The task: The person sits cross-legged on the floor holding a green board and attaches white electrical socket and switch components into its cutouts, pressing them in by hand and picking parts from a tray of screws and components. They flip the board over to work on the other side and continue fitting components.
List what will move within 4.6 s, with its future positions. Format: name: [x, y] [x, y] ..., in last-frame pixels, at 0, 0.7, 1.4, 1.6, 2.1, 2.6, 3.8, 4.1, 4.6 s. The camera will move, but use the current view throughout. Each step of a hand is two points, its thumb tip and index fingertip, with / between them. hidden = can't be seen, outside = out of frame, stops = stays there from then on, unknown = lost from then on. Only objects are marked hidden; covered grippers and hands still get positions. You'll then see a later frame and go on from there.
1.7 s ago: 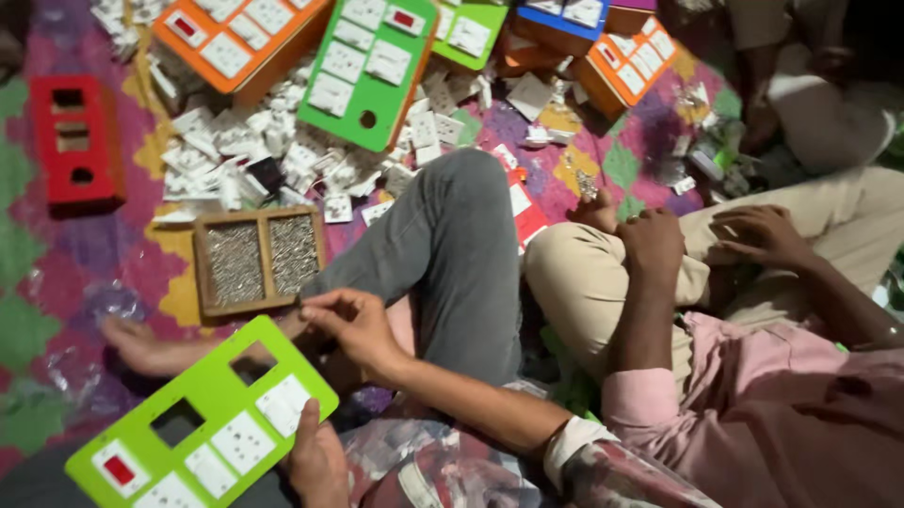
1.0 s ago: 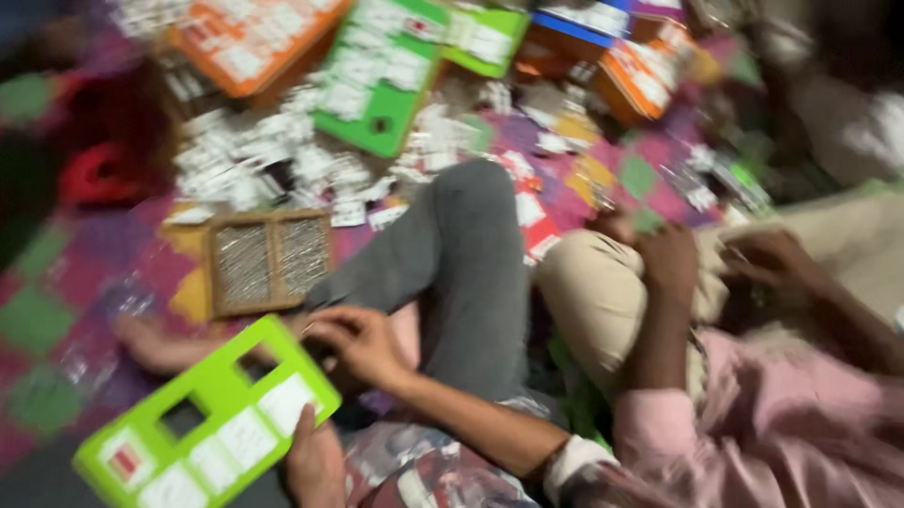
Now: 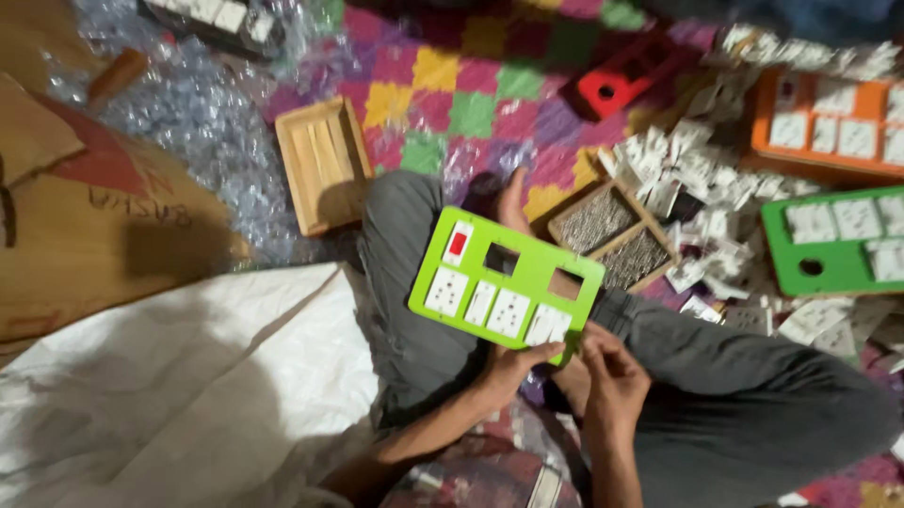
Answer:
lime green switchboard panel: [506, 285] [484, 272] [482, 261] [480, 257] [482, 250] [478, 251] stops
left hand: [554, 343]/[549, 316] [545, 332]/[537, 313] [544, 322]/[536, 301] [543, 318]/[534, 299] [545, 314]/[536, 291] stops
right hand: [586, 338]/[581, 333] [562, 308]/[563, 304] [553, 291]/[556, 289] [551, 286]/[557, 285] [551, 280]/[568, 260] [547, 283]/[557, 264] [549, 285]/[556, 263] [550, 282]/[556, 262] [550, 278]/[554, 261]

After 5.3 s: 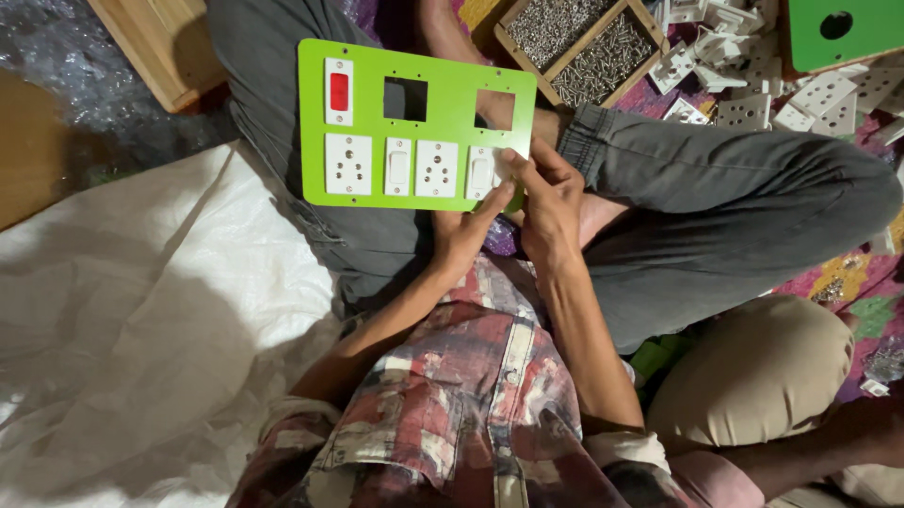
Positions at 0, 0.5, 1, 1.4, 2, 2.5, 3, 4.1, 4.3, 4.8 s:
lime green switchboard panel: [415, 128] [410, 133] [411, 136] [414, 136] [409, 133] [428, 139] [451, 144] [487, 147] [485, 154] [492, 172]
left hand: [507, 190]/[494, 165] [504, 192]/[491, 167] [508, 195]/[494, 169] [507, 198]/[491, 174] [505, 194]/[490, 173] [524, 276]/[509, 242] [469, 222]/[548, 167] [440, 131]/[479, 115] [445, 138]/[481, 120] [455, 151]/[503, 148]
right hand: [510, 155]/[509, 136] [505, 158]/[505, 138] [504, 163]/[505, 140] [507, 163]/[505, 145] [501, 160]/[501, 142] [538, 153]/[531, 132] [564, 162]/[560, 132] [572, 11]/[569, 4] outside [528, 119]/[532, 103]

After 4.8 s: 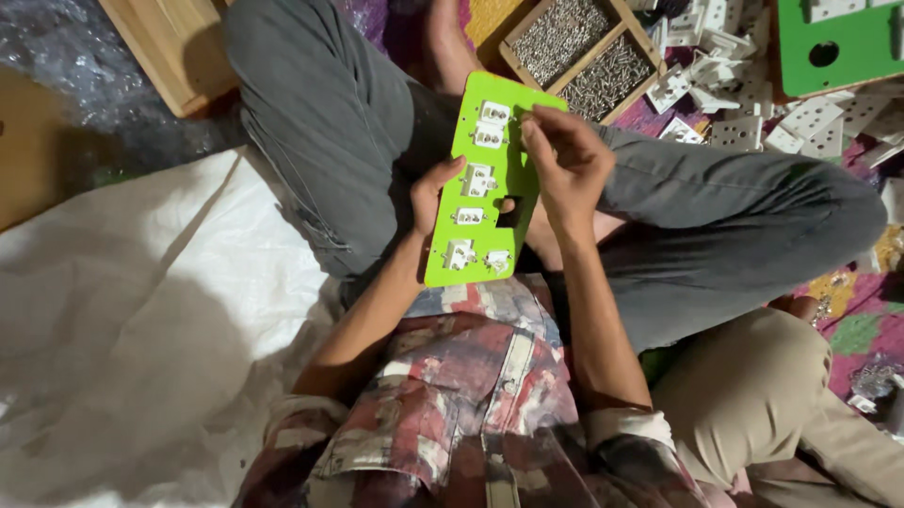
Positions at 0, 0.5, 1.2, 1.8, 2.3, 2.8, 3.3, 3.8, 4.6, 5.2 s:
lime green switchboard panel: [493, 179] [498, 171] [497, 179] [493, 181] [494, 184] [494, 187] [495, 188] [532, 207] [406, 130] [406, 136]
left hand: [458, 158]/[504, 156] [462, 151]/[504, 138] [456, 154]/[508, 145] [452, 151]/[509, 149] [452, 154]/[507, 149] [454, 157]/[511, 153] [454, 157]/[510, 155] [557, 230]/[557, 133] [467, 173]/[463, 107] [466, 179]/[465, 114]
right hand: [530, 129]/[534, 114] [524, 118]/[527, 107] [513, 132]/[538, 116] [509, 148]/[533, 128] [507, 151]/[525, 115] [511, 150]/[535, 124] [511, 152]/[531, 138] [605, 170]/[608, 128] [603, 86]/[603, 72] [604, 67]/[614, 61]

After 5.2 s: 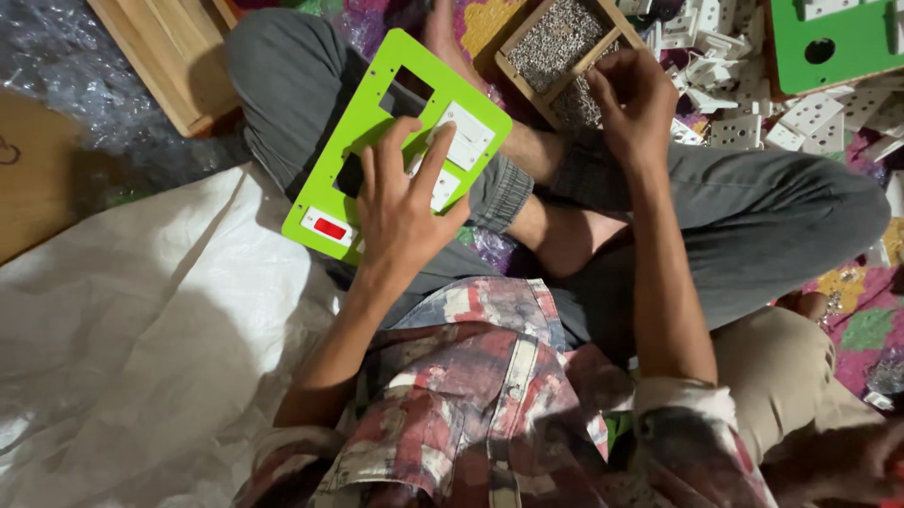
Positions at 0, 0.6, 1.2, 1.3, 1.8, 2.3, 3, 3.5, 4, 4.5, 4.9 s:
lime green switchboard panel: [395, 151] [403, 152] [384, 153] [383, 155] [382, 152] [384, 153] [389, 154] [432, 188] [478, 269] [455, 187] [446, 168]
small metal screw: [589, 68] [495, 170] [455, 159] [454, 160] [460, 156] [466, 153] hidden hidden hidden hidden hidden
left hand: [457, 190]/[451, 129] [462, 193]/[457, 135] [439, 196]/[438, 141] [441, 195]/[436, 141] [440, 193]/[430, 136] [443, 190]/[429, 131] [446, 196]/[433, 137] [497, 216]/[461, 146] [499, 229]/[532, 225] [418, 212]/[507, 190] [401, 218]/[500, 182]
right hand: [590, 74]/[600, 69] [504, 164]/[519, 161] [473, 148]/[487, 144] [471, 152]/[493, 150] [472, 143]/[503, 143] [479, 153]/[480, 147] [483, 149]/[500, 146] [522, 155]/[551, 132] [579, 196]/[578, 189] [605, 185]/[578, 194] [590, 199]/[566, 208]

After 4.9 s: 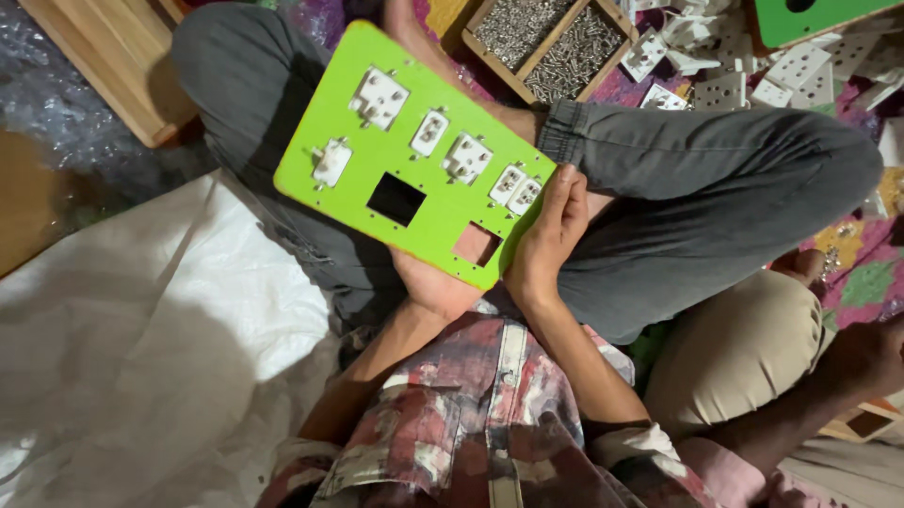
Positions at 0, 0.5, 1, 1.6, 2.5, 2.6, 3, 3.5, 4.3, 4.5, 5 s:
lime green switchboard panel: [417, 155] [380, 152] [368, 147] [361, 149] [325, 131] [324, 134] [327, 142] stops
left hand: [375, 211]/[474, 165] [367, 250]/[453, 185] [391, 247]/[462, 190] [389, 236]/[453, 174] [353, 224]/[414, 142] [350, 229]/[413, 144] [349, 234]/[408, 164] [348, 234]/[410, 163] [345, 235]/[410, 167] [341, 237]/[406, 170] [339, 241]/[411, 172]
right hand: [568, 174]/[545, 186] [514, 163]/[505, 167] [494, 164]/[493, 172] [489, 171]/[486, 162] outside [518, 11]/[522, 5] [464, 176]/[462, 160] [452, 178]/[446, 160] [450, 181]/[445, 163] [452, 182]/[444, 165] [449, 197]/[463, 175]

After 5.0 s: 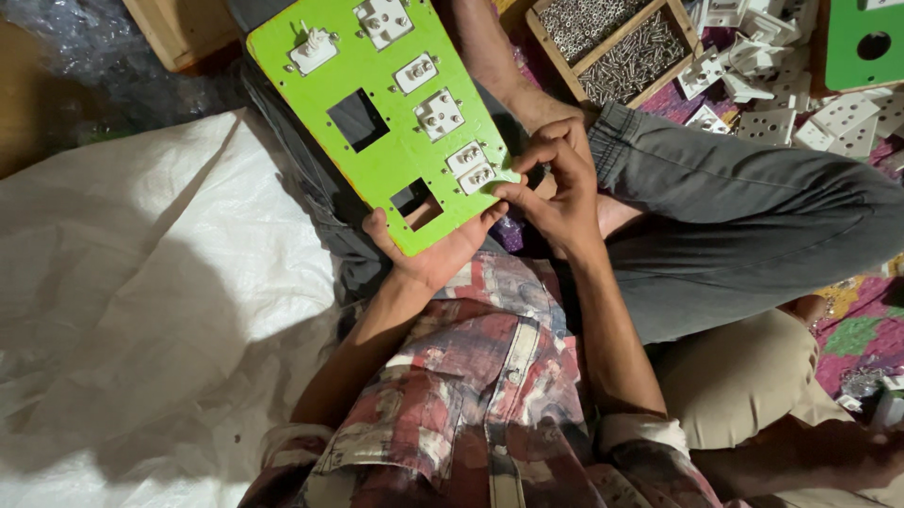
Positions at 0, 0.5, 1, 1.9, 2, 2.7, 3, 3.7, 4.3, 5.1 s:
left hand: [374, 214]/[458, 154] [370, 208]/[455, 159] [371, 209]/[456, 158] [373, 209]/[447, 156] [373, 210]/[447, 157] [357, 198]/[441, 155] [355, 201]/[451, 155] [359, 201]/[449, 155] [355, 195]/[449, 152] [376, 215]/[442, 154]
right hand: [494, 187]/[512, 167] [495, 194]/[499, 159] [505, 179]/[502, 160] [499, 174]/[500, 160] [499, 174]/[496, 160] [497, 196]/[499, 168] [497, 197]/[502, 173] [506, 190]/[504, 167] [505, 196]/[499, 171] [497, 181]/[492, 163]

